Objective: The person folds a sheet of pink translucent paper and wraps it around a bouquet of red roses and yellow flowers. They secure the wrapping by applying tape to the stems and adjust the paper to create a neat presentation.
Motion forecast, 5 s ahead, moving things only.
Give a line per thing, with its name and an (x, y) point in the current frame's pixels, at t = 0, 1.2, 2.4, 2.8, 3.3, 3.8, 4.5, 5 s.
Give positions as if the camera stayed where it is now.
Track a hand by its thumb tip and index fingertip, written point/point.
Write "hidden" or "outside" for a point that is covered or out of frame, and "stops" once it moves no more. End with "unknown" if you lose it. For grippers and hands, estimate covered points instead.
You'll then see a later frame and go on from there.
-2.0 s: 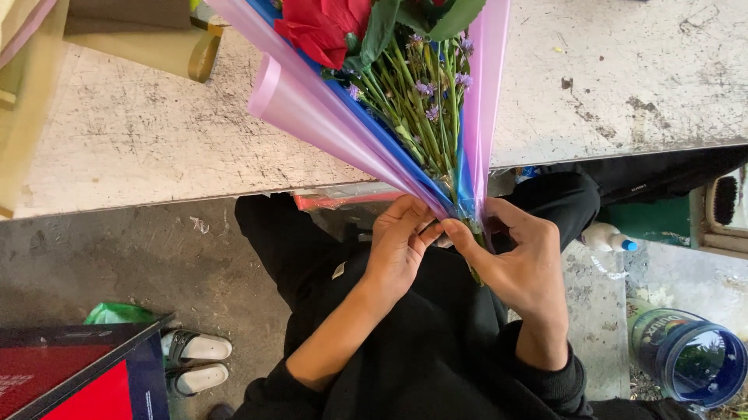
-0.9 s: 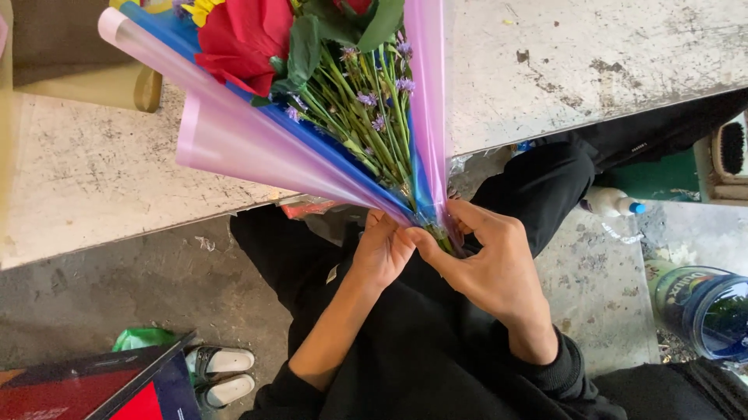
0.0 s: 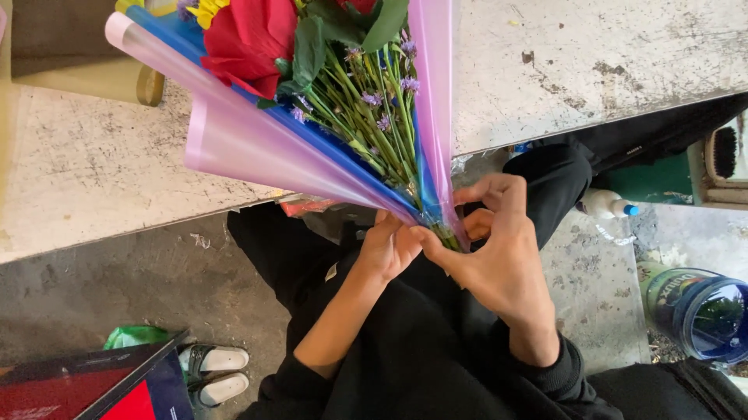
left hand: (401, 208)/(410, 199) (402, 207)/(407, 209) (243, 208)/(169, 137) (237, 159)/(224, 162) (213, 162)/(216, 171) (216, 112)/(216, 177) (179, 88)/(166, 136) (392, 200)/(457, 165)
right hand: (422, 235)/(464, 194) (412, 222)/(444, 208) (419, 219)/(448, 216) (421, 222)/(449, 216) (423, 219)/(455, 225) (423, 220)/(452, 224) (421, 219)/(458, 227) (428, 217)/(462, 210)

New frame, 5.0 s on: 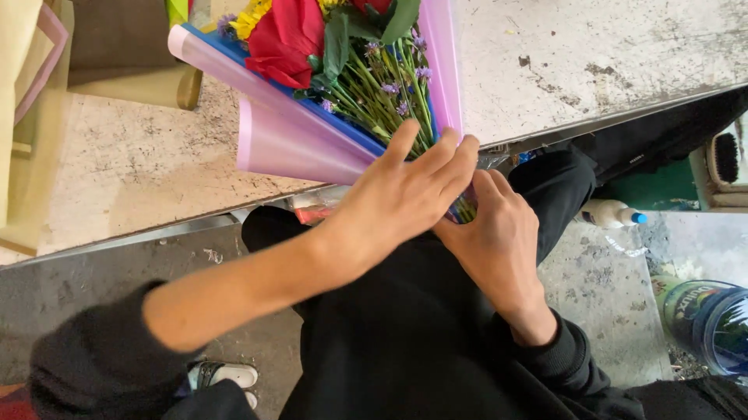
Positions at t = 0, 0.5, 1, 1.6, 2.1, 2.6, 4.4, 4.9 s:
bouquet of red roses and yellow flowers in pink wrap: (365, 91) (363, 90) (366, 88) (386, 76) (410, 48) (414, 33) (423, 21) (424, 15)
left hand: (401, 189)/(461, 153) (418, 189)/(436, 152) (412, 200)/(458, 144) (475, 166)/(505, 104) (504, 99)/(496, 79) (516, 79)/(517, 40) (515, 75)/(513, 44) (538, 75)/(521, 31)
right hand: (435, 206)/(467, 198) (442, 205)/(470, 207) (441, 207)/(469, 202) (486, 190)/(528, 144) unknown

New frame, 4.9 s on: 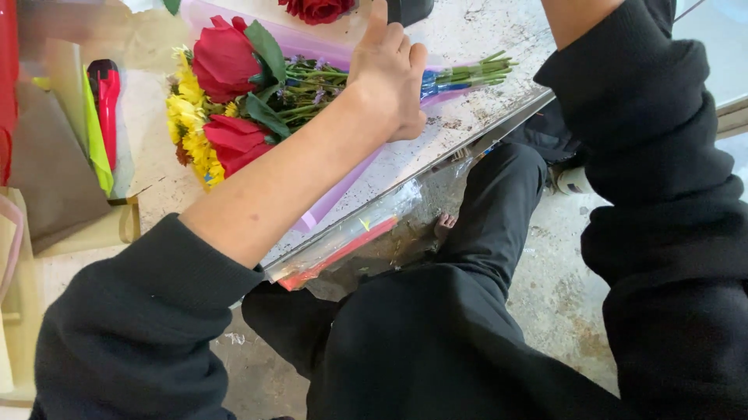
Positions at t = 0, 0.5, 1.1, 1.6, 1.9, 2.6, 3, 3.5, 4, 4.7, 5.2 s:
bouquet of red roses and yellow flowers in pink wrap: (306, 91) (312, 88) (307, 78) (297, 73) (295, 72) (295, 99) (293, 104) (294, 107) (300, 104) (304, 109) (291, 68)
strip of clear tape: hidden hidden (469, 153) (452, 156) (440, 123) (433, 88) (433, 75) hidden hidden hidden hidden
left hand: (422, 104)/(395, 73) (428, 104)/(398, 67) (420, 90)/(403, 48) (427, 90)/(407, 37) (428, 88)/(405, 33) (422, 78)/(394, 34) (425, 80)/(397, 29) (416, 72)/(395, 21) (418, 73)/(392, 32) (422, 72)/(400, 29) (420, 78)/(396, 47)

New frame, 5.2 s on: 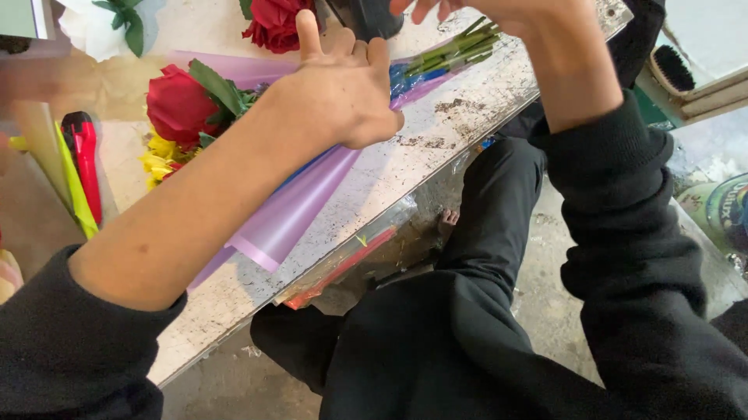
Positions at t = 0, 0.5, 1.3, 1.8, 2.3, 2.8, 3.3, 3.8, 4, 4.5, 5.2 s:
bouquet of red roses and yellow flowers in pink wrap: (257, 111) (253, 126) (270, 137) (268, 137) (264, 144) (241, 140) (238, 168) (248, 141) (266, 138) (264, 139) (276, 154)
strip of clear tape: hidden hidden hidden outside (387, 46) (397, 55) (400, 121) (417, 134) (420, 129) (414, 123) (417, 134)
left hand: (392, 107)/(366, 73) (373, 122)/(372, 73) (380, 139)/(387, 90) (370, 145)/(380, 86) (359, 151)/(375, 105) (384, 139)/(368, 80) (371, 114)/(336, 65) (357, 136)/(363, 74) (368, 138)/(378, 87) (359, 149)/(375, 88) (373, 164)/(387, 139)

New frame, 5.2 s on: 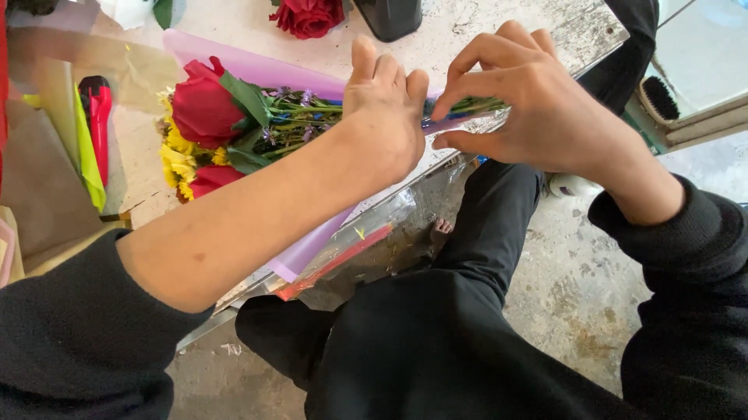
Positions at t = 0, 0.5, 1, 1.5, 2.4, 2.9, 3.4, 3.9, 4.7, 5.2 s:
bouquet of red roses and yellow flowers in pink wrap: (292, 121) (299, 118) (304, 166) (304, 193) (264, 162) outside (140, 101) (93, 143) (92, 137) (106, 132)
left hand: (383, 143)/(397, 124) (382, 155)/(399, 136) (404, 207)/(418, 174) (395, 265)/(426, 237) (383, 260)/(356, 236) (199, 187)/(215, 182) (206, 228)/(123, 242) (218, 242)/(110, 270) (223, 246)/(115, 261) (229, 244)/(118, 257)
right hand: (439, 143)/(436, 118) (435, 128)/(440, 107) (439, 218)/(454, 180) (412, 273)/(424, 274) (328, 258)/(345, 247) (287, 264)/(320, 135) (195, 249)/(206, 109) (126, 93)/(195, 73) (154, 91)/(280, 80) (124, 74)/(248, 85)

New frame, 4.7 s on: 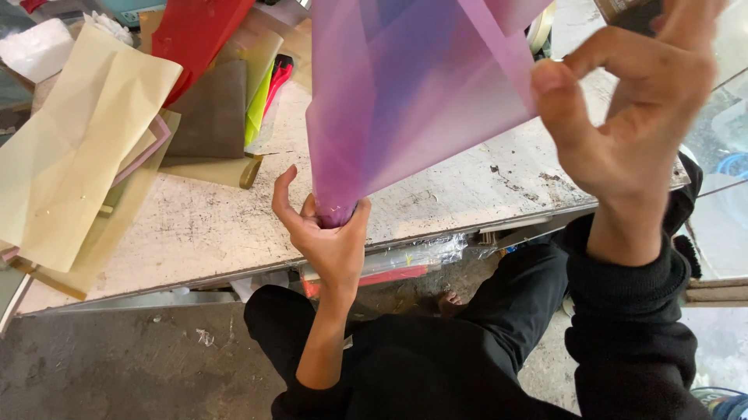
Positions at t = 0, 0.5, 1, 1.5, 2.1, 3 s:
bouquet of red roses and yellow flowers in pink wrap: (392, 82) (399, 83) (389, 82) (380, 85) (414, 104) (448, 105)
left hand: (362, 200)/(299, 173) (370, 200)/(305, 171) (370, 197)/(303, 167) (403, 211)/(349, 160) (422, 234)/(413, 209) (347, 186)/(254, 90)
right hand: (536, 63)/(556, 90) (506, 52)/(533, 86) (499, 70)/(524, 86) (700, 159)/(675, 143) (385, 239)/(394, 211) (414, 182)/(447, 202)

